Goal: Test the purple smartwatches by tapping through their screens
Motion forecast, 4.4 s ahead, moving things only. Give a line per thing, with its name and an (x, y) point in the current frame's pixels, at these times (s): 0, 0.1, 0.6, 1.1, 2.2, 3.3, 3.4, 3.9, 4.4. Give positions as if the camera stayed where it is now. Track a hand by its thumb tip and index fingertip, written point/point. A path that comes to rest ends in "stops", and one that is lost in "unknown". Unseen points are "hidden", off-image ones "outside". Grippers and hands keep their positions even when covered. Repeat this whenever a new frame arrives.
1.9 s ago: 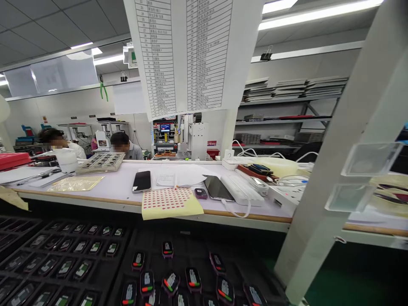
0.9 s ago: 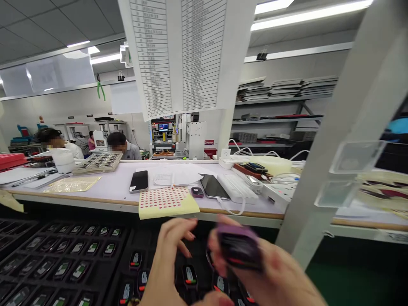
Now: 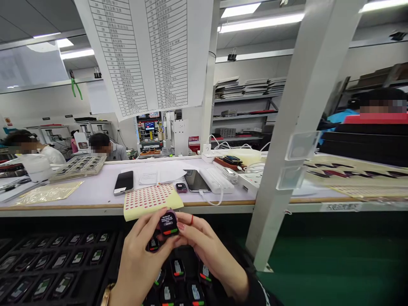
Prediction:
purple smartwatch: (168, 224) (167, 222) (163, 214) (170, 225) (170, 226) (169, 234) stops
left hand: (169, 231)/(167, 208) (167, 231)/(166, 207) (159, 220)/(162, 204) (170, 233)/(163, 207) (166, 233)/(169, 211) (169, 239)/(167, 214) (170, 240)/(168, 215) stops
right hand: (175, 223)/(162, 217) (174, 222)/(160, 215) (172, 222)/(160, 205) (177, 223)/(161, 213) (170, 236)/(160, 217) (179, 227)/(160, 233) (179, 228)/(163, 238) (178, 227)/(159, 228) (180, 227)/(165, 235)

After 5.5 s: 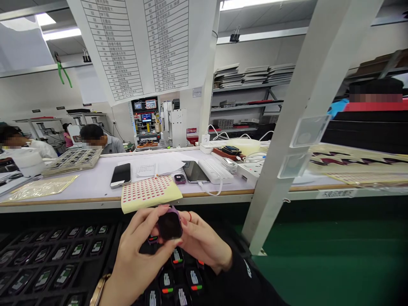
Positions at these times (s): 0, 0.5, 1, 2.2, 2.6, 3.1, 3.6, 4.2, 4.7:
left hand: (172, 233)/(168, 207) (173, 234)/(169, 208) (173, 234)/(169, 208) (172, 237)/(168, 209) (167, 225)/(165, 202) (172, 228)/(167, 204) stops
right hand: (180, 221)/(163, 227) (181, 221)/(162, 227) (181, 220)/(166, 232) (182, 222)/(163, 230) (177, 210)/(161, 206) (175, 209)/(161, 212) (172, 219)/(159, 210) (173, 216)/(165, 212) (172, 218)/(164, 213)

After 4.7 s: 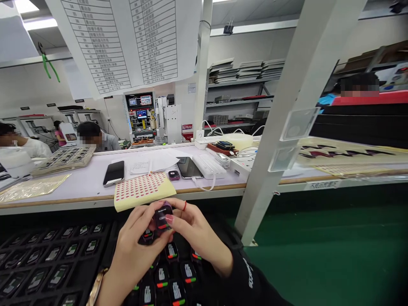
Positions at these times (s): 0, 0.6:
purple smartwatch: (163, 217) (162, 257)
left hand: (164, 225)/(164, 201) (173, 270)/(162, 229)
right hand: (163, 215)/(156, 210) (171, 274)/(146, 227)

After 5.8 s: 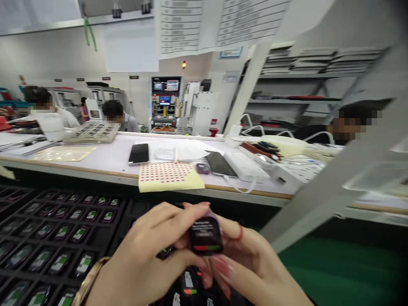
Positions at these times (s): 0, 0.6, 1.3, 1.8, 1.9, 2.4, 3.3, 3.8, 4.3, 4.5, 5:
purple smartwatch: (205, 235) (201, 218) (198, 206) (199, 205) (199, 206) (189, 196) (194, 200) (169, 181) (178, 187) (185, 191) (191, 196)
clear protective screen film: hidden hidden hidden hidden hidden hidden (199, 199) (223, 197) (219, 191) (205, 192) (208, 192)
left hand: (199, 253)/(214, 208) (185, 224)/(208, 199) (183, 212)/(196, 190) (183, 210)/(194, 189) (183, 210)/(194, 189) (180, 205)/(184, 182) (186, 210)/(187, 183) (169, 191)/(164, 168) (175, 197)/(173, 173) (182, 201)/(179, 175) (186, 206)/(186, 182)

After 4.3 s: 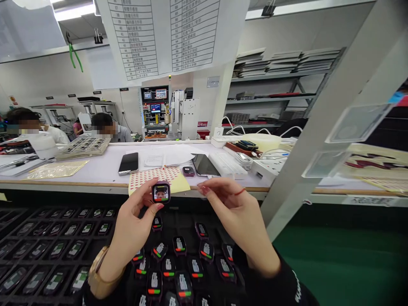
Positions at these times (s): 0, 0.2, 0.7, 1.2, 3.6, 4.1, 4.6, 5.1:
purple smartwatch: (161, 192) (166, 195) (170, 199) (143, 186) (250, 171) (366, 178) (290, 186) (188, 205)
clear protective screen film: (196, 192) (184, 194) (186, 194) (189, 194) hidden hidden hidden hidden
left hand: (159, 201)/(156, 179) (165, 204)/(161, 181) (168, 209)/(166, 187) (145, 196)/(137, 174) (252, 184)/(244, 152) (365, 190)/(337, 144) (288, 198)/(287, 161) (182, 214)/(183, 191)
right hand: (205, 189)/(204, 183) (199, 194)/(190, 195) (183, 201)/(177, 198) (199, 190)/(189, 184) (212, 180)/(195, 180) (311, 186)/(266, 209) unknown

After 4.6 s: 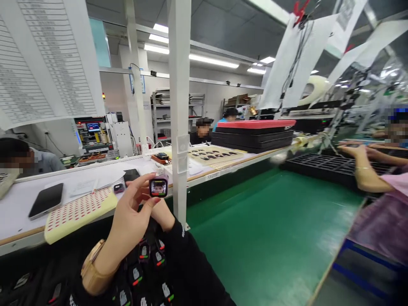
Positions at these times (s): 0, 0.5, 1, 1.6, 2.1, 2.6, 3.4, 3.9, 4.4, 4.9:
purple smartwatch: (158, 187) (104, 224) (100, 222) (104, 222) (103, 223) (100, 224) (102, 221) stops
left hand: (159, 194)/(154, 174) (105, 234)/(102, 213) (103, 231)/(97, 211) (104, 231)/(98, 212) (105, 233)/(97, 212) (103, 233)/(96, 213) (104, 232)/(96, 213) (108, 234)/(99, 214) stops

